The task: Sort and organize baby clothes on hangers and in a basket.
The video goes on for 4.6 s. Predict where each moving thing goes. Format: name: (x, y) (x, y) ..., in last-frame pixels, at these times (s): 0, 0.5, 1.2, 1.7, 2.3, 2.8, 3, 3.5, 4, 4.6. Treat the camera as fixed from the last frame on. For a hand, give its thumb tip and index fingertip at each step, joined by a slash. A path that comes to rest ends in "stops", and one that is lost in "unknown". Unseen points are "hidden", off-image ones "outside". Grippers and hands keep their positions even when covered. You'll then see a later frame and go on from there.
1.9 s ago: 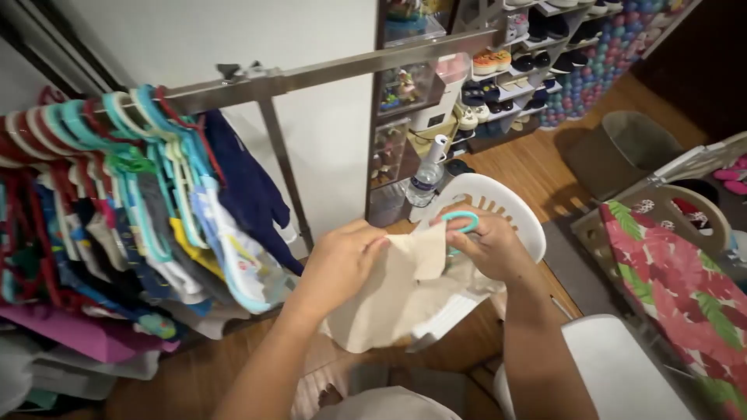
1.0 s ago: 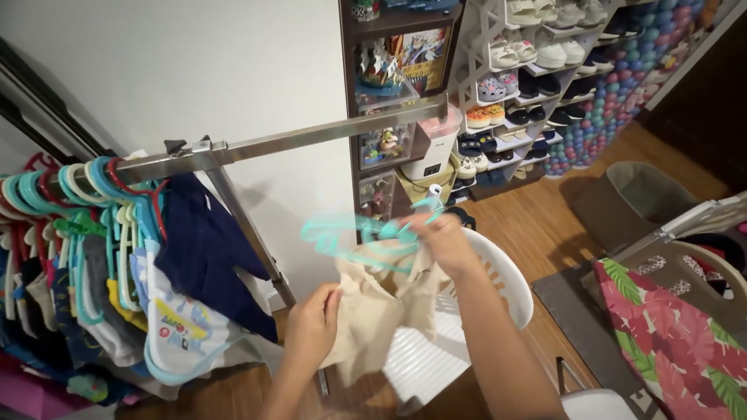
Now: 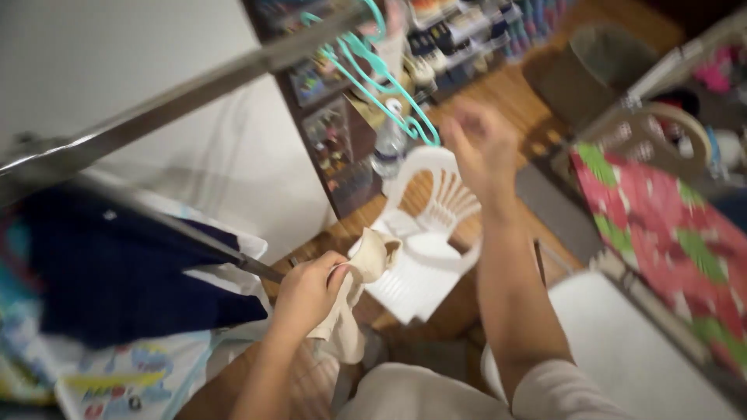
beige baby shirt: (350, 292) (394, 302) (407, 255) (376, 288) stops
navy baby pants: (128, 274) (128, 274) (128, 274) (128, 274) (80, 300) (161, 335) (238, 419) (257, 373) (226, 418) (246, 388)
red hanger: outside outside outside outside outside (191, 283) (280, 266) (324, 259) (195, 196) (107, 242)
left hand: (348, 267)/(343, 266) (376, 278)/(375, 277) (378, 228)/(377, 216) (270, 303)/(271, 290) outside outside outside (285, 392)/(270, 388) (265, 367)/(235, 375) (262, 376)/(243, 377)
right hand: (450, 121)/(456, 106) (434, 322)/(439, 316) (458, 237)/(473, 237) (312, 243)/(311, 238) outside/(16, 273) (192, 276)/(203, 292) (245, 266)/(257, 266) (266, 282)/(262, 282) (153, 192)/(156, 178) (233, 227)/(227, 218)

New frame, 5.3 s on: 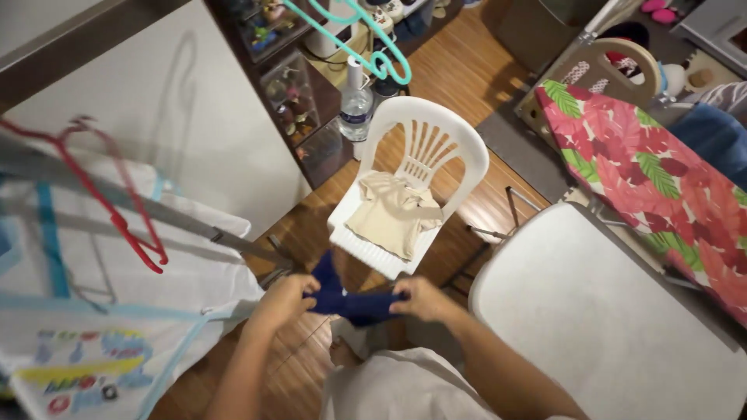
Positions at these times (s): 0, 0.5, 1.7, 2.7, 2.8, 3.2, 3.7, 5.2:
navy baby pants: (348, 301) (377, 216) (393, 198) stops
white hooded towel with blue trim: (105, 327) (105, 327) (80, 339) outside outside outside outside (207, 408)
large blue hanger: hidden hidden outside outside outside (61, 408) (266, 253) (149, 346)
pink clothespin: hidden hidden hidden (132, 261) (139, 254) (127, 350) hidden hidden
left hand: (314, 304)/(317, 287) (353, 186)/(350, 169) outside outside outside outside outside (144, 380)/(146, 352)
right hand: (392, 310)/(395, 301) (420, 190)/(447, 167) outside (122, 247)/(125, 243) (126, 230)/(130, 231) (109, 395)/(91, 355) (206, 270)/(218, 270) (54, 304)/(85, 287)

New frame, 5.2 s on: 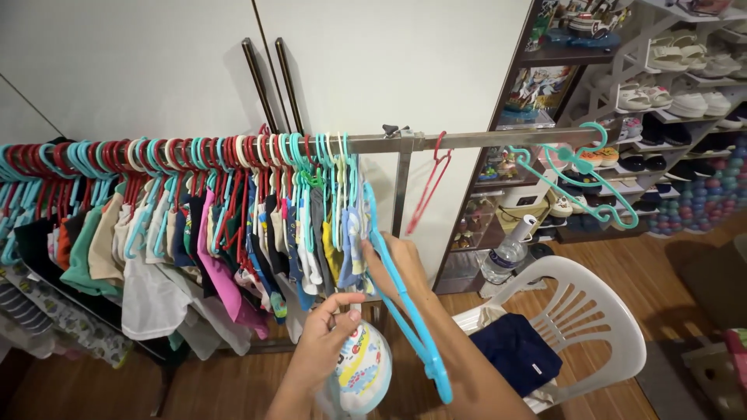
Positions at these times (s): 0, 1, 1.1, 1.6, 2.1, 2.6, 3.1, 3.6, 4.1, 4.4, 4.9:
white hooded towel with blue trim: (362, 367) (377, 331) (378, 330) (393, 374) (434, 399) (488, 396) (575, 408) (488, 379) (486, 365) (489, 361) (499, 355)
large blue hanger: (399, 292) (395, 219) stops
pink clothespin: hidden hidden (427, 235) (428, 333) (473, 340) (528, 348) hidden hidden hidden (548, 344) (562, 227)
left hand: (358, 314)/(363, 301) (372, 269)/(367, 254) (376, 270)/(370, 256) (426, 333)/(425, 316) (483, 351)/(481, 335) (491, 373)/(498, 355) outside/(489, 416) (445, 334)/(434, 327) (457, 352)/(445, 339) (489, 349)/(483, 341) (520, 315)/(514, 309)
right hand: (366, 241)/(371, 244) (409, 215)/(406, 206) (413, 223)/(411, 215) (413, 365)/(396, 338) (457, 376)/(455, 354) (509, 357)/(508, 353) (692, 328)/(698, 328) (667, 294)/(676, 302) (556, 336)/(549, 339) (540, 340)/(536, 345) (558, 229)/(560, 228)

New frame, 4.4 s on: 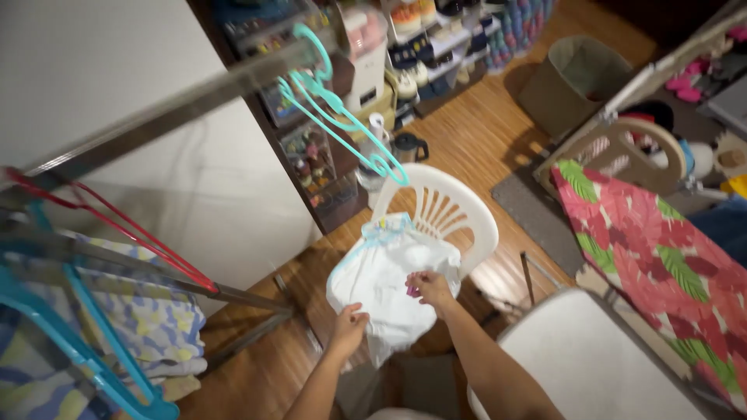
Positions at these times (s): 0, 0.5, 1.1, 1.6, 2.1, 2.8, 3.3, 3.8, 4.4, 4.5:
pink clothespin: (413, 287) (382, 157) (362, 97) (355, 88) hidden hidden hidden hidden hidden hidden
blue and yellow patterned shorts: (128, 321) (128, 321) (128, 321) (128, 321) (128, 321) (128, 321) (158, 368) (165, 343) (131, 392) (114, 410)
teal hanger with bow: (25, 242) (25, 242) (25, 242) (25, 242) (25, 242) (25, 242) (28, 285) (18, 232) (9, 250) outside
left hand: (367, 314)/(362, 303) (374, 282)/(370, 271) (364, 204)/(363, 196) (352, 243)/(347, 231) outside outside outside outside outside outside
right hand: (410, 276)/(409, 279) (385, 154)/(389, 149) (358, 103)/(366, 97) (356, 151)/(356, 144) (304, 302)/(297, 304) outside/(120, 367) outside outside outside outside

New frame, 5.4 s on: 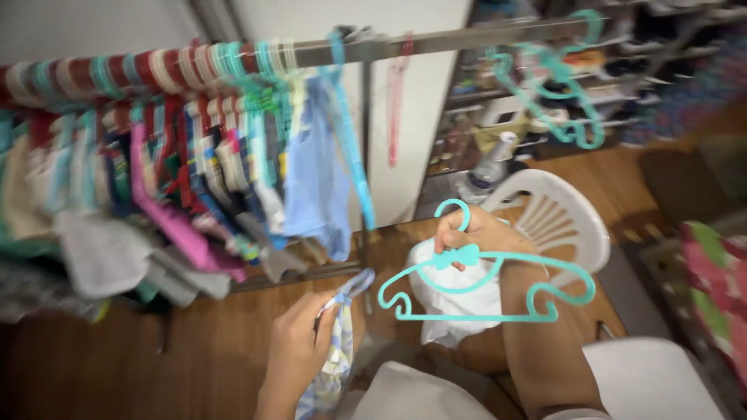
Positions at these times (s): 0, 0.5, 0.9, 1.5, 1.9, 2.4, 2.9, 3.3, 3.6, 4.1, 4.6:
blue and yellow patterned shorts: (333, 350) (423, 289) (413, 285) (452, 263) (459, 280) (480, 290) (488, 258) stops
teal hanger with bow: (479, 278) (549, 90) (559, 77) (545, 90) stops
light blue baby top: (315, 181) (315, 181) (315, 181) (315, 181) (315, 181) (315, 181) (315, 181) (315, 181) (315, 181) (305, 182) (255, 279)
cream hanger: (294, 93) (294, 93) (294, 93) (294, 93) (294, 93) (294, 93) (294, 93) (294, 93) (294, 93) (275, 97) (257, 197)
left hand: (333, 308)/(335, 296) (401, 281)/(403, 275) (402, 275)/(406, 266) (457, 237)/(458, 231) (459, 250)/(459, 244) (457, 238)/(453, 231) (453, 244)/(452, 241) (333, 152)/(305, 130) (297, 158)/(281, 158) (271, 166)/(258, 170) (180, 262)/(184, 251)
right hand: (444, 235)/(443, 251) (542, 76)/(549, 73) (548, 59)/(578, 66) (488, 232)/(485, 198) (493, 292)/(493, 283) (519, 302)/(517, 296) (486, 267)/(498, 257) (392, 251)/(388, 236) (381, 248)/(375, 229) (330, 154)/(340, 119) (283, 192)/(286, 190)

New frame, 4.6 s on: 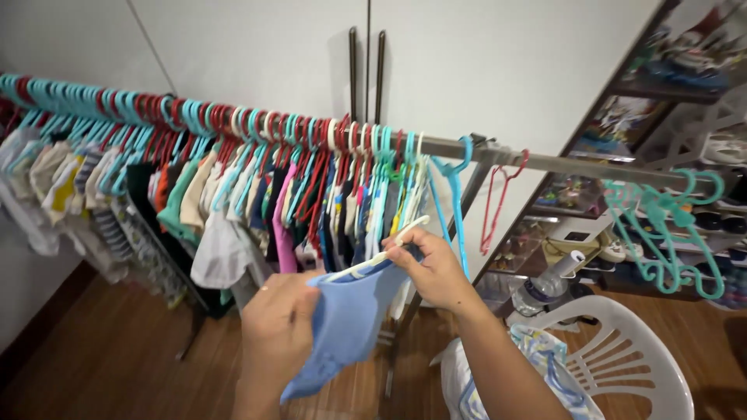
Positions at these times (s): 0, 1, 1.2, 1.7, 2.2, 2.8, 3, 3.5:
teal hanger with bow: (683, 233) (683, 233) (683, 233) (683, 233) (683, 233) (689, 219) (685, 216) (704, 240)
teal hanger with bow: (648, 231) (648, 231) (648, 231) (648, 231) (648, 231) (677, 219) (676, 215) (691, 237)
light blue baby top: (344, 321) (473, 390) (488, 387) (491, 382) (515, 378) (509, 372) (516, 371) (525, 375)
cream hanger: (379, 251) (649, 279) (683, 232) outside outside (693, 215) (693, 211) (676, 232)
left hand: (316, 287)/(320, 279) (457, 366)/(457, 360) (474, 372)/(470, 368) (486, 367)/(480, 365) (519, 363)/(512, 357) (515, 356)/(511, 352) (522, 354)/(516, 349) (544, 360)/(542, 353)
right hand: (392, 252)/(392, 250) (640, 245)/(618, 236) (654, 200)/(636, 193) (678, 231)/(644, 226) (593, 248)/(658, 222) (706, 253)/(719, 246) (691, 257)/(703, 254) (582, 349)/(604, 317)

